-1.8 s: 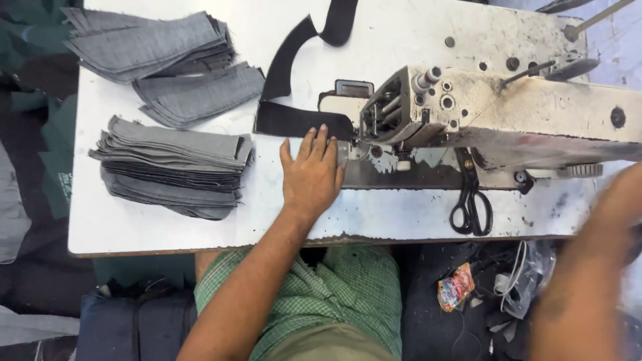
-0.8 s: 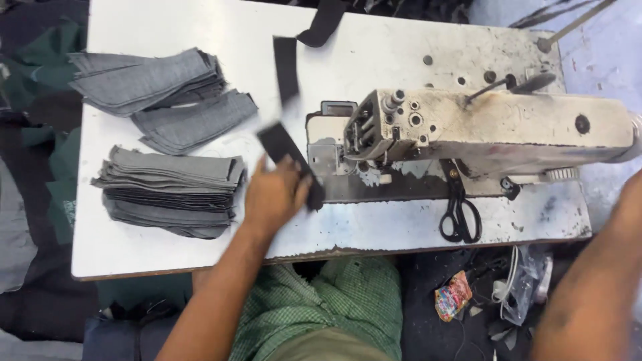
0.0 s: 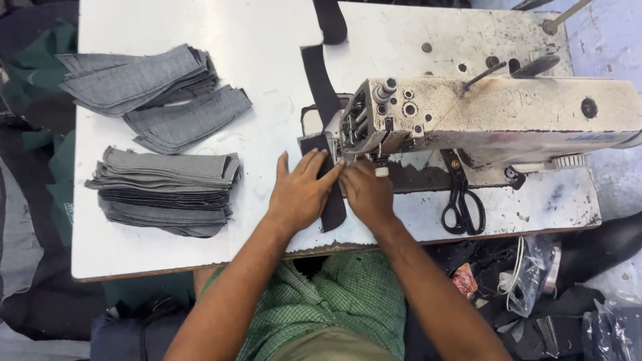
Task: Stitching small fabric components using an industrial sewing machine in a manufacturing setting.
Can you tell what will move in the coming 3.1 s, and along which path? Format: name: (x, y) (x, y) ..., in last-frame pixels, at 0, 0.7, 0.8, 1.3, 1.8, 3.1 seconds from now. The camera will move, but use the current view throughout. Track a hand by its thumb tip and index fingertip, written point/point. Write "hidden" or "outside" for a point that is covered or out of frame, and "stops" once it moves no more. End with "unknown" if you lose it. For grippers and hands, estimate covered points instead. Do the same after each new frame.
black tailor's scissors: (460, 188) (460, 188) (460, 188) (460, 188) (460, 188) (442, 218)
left hand: (327, 188)/(337, 159) (328, 175)/(335, 155) (329, 175)/(335, 153) (329, 175)/(337, 158) (329, 177)/(338, 161) (326, 163)/(325, 147)
right hand: (343, 173)/(345, 167) (365, 158)/(375, 143) (358, 169)/(364, 161) (365, 148)/(377, 146) (372, 153)/(382, 138) (440, 244)/(431, 230)

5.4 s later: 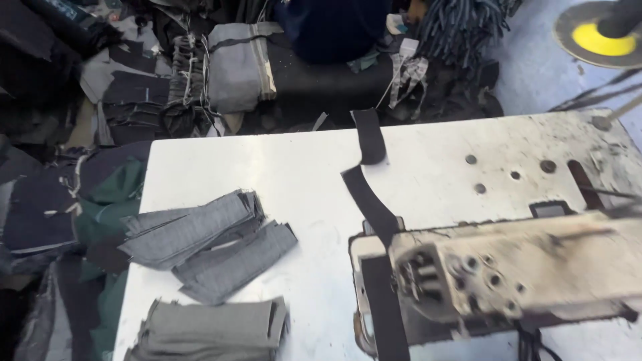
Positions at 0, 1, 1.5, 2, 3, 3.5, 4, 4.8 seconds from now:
small metal bobbin: (637, 322) (637, 322) (637, 322) (637, 322) (637, 322) (637, 322) outside outside

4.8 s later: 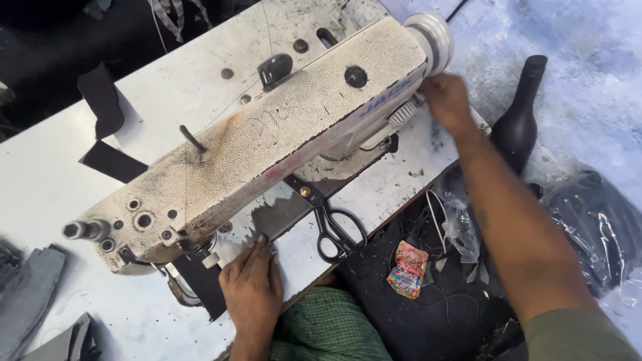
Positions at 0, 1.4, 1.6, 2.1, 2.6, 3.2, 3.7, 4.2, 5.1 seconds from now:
black tailor's scissors: (322, 212) (322, 212) (322, 212) (322, 212) (322, 212) (322, 212) (322, 212) (322, 212) (337, 216)
small metal bobbin: (419, 98) hidden hidden hidden hidden hidden hidden hidden (420, 83)
right hand: (421, 84)/(419, 79) (422, 66)/(423, 53) (435, 93)/(434, 85) (444, 79)/(440, 70) (431, 72)/(426, 57) (416, 83)/(414, 67) (429, 89)/(426, 76) (445, 105)/(445, 105) (351, 247)/(349, 216)

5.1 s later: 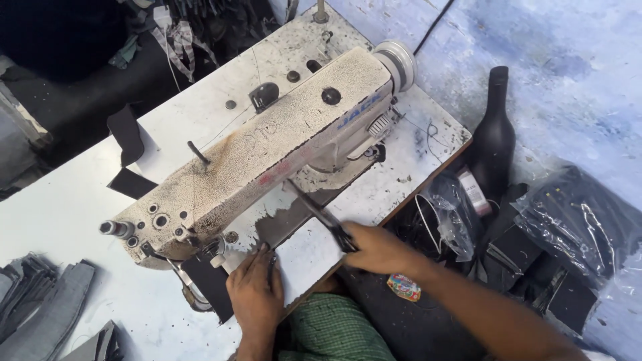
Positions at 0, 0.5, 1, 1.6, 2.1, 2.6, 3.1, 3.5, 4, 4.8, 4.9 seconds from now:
black tailor's scissors: (335, 228) (428, 205) (438, 174) (459, 176) (364, 209) (344, 198) stops
metal bobbin case: hidden hidden hidden hidden hidden hidden hidden (265, 290) (248, 344) (228, 355) (235, 352)
metal bobbin with thread: (370, 153) (370, 153) (370, 153) (370, 153) (370, 153) (376, 150) (395, 161) (309, 311) (249, 350) stops
left hand: (274, 266)/(268, 252) (273, 264)/(267, 250) (276, 264)/(269, 249) (277, 263)/(271, 249) (276, 263)/(271, 250) (276, 261)/(270, 249) (275, 263)/(270, 250) (268, 294)/(262, 281) (236, 351)/(242, 328) (210, 355)/(235, 359) (219, 352)/outside
right hand: (350, 256)/(346, 226) (458, 208)/(415, 217) (466, 168)/(428, 181) (456, 187)/(456, 189) (372, 235)/(366, 200) (377, 165)/(379, 154) (391, 164)/(395, 157) (320, 303)/(310, 291) (272, 342)/(267, 329) (268, 344)/(261, 327) (255, 358)/(245, 331)

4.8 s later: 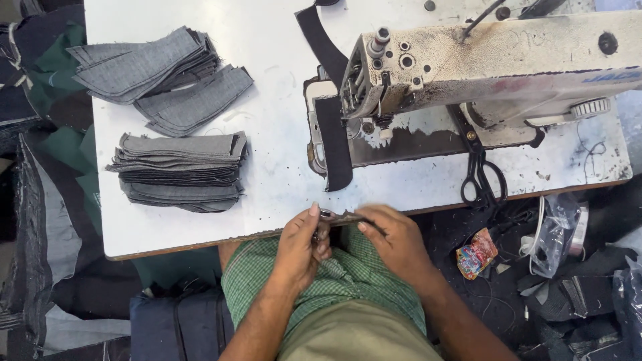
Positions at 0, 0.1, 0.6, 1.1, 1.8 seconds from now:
metal bobbin case: (324, 215) (327, 216) (303, 218) (321, 214) (335, 218)
metal bobbin with thread: (351, 216) (350, 216) (348, 214) (332, 211) hidden
left hand: (310, 206)/(327, 221) (316, 208)/(325, 227) (287, 215)/(304, 207) (305, 212)/(327, 200) (330, 219)/(336, 206)
right hand: (361, 226)/(359, 210) (354, 227)/(355, 203) (356, 209)/(347, 215) (339, 208)/(335, 217) (340, 222)/(341, 216)

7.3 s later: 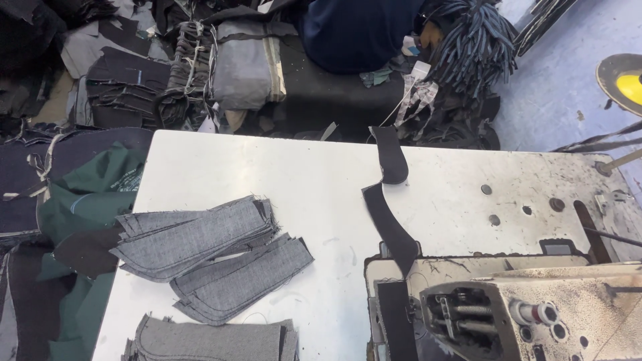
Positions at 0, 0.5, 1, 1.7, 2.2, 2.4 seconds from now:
black fabric strip: (397, 331) (397, 331) (397, 331) (407, 343) (398, 341) (399, 349)

